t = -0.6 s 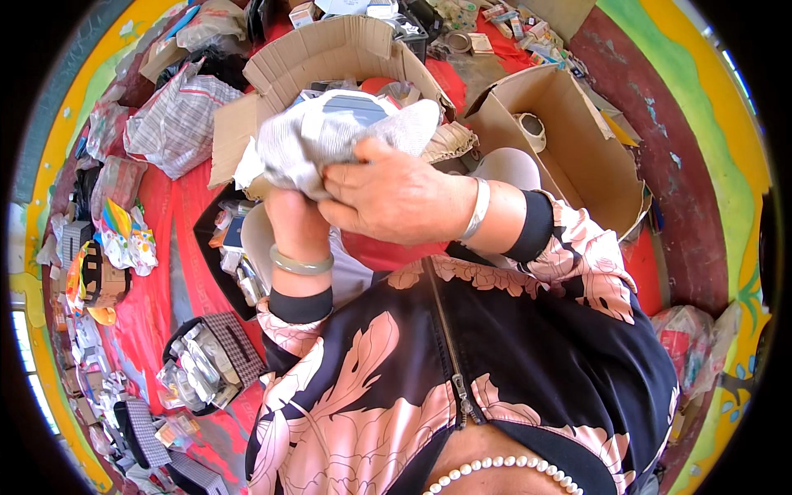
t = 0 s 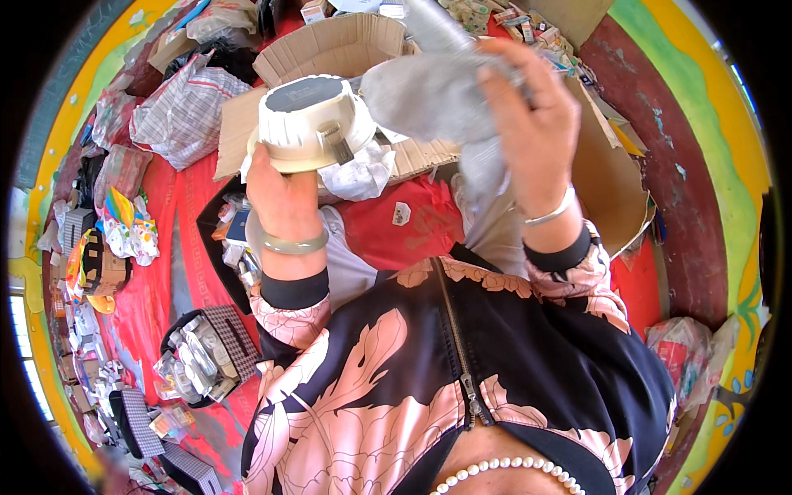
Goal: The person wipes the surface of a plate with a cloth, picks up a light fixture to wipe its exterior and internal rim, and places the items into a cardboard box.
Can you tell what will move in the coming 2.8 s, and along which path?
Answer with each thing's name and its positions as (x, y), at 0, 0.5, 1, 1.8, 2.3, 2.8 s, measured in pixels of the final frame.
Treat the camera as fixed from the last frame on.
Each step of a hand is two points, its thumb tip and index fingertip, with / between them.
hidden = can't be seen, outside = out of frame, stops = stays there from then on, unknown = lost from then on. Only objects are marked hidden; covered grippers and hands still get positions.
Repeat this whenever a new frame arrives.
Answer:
white round light fixture: (311, 121) (302, 112) (298, 106) (311, 111) (311, 109) (326, 106)
gray cloth: (445, 101) (345, 125) (417, 145) (402, 191) (418, 213) (425, 225)
left hand: (261, 138)/(277, 115) (261, 136)/(278, 105) (243, 129)/(251, 101) (261, 134)/(270, 103) (249, 135)/(266, 101) (260, 128)/(278, 94)
right hand: (485, 77)/(482, 50) (361, 178)/(340, 159) (427, 104)/(426, 86) (398, 152)/(370, 142) (392, 161)/(366, 144) (394, 177)/(364, 159)

